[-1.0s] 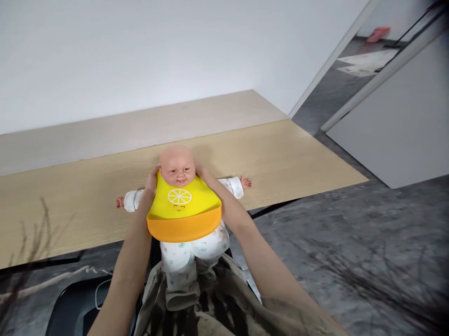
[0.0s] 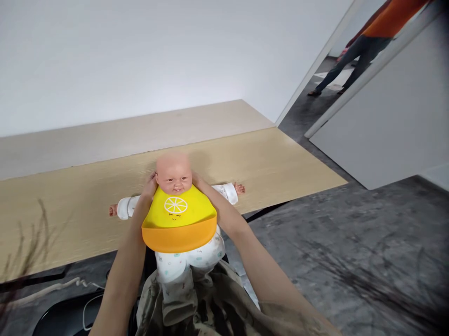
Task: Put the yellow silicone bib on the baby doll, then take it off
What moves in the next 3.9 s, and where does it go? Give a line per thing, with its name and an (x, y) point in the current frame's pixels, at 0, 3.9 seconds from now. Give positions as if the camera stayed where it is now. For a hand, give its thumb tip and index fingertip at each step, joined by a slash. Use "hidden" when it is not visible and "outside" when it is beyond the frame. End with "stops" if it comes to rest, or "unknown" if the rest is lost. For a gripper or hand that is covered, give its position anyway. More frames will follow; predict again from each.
left hand: (165, 174)/(165, 173) (153, 181)/(149, 174)
right hand: (200, 193)/(189, 169) (195, 154)/(195, 158)

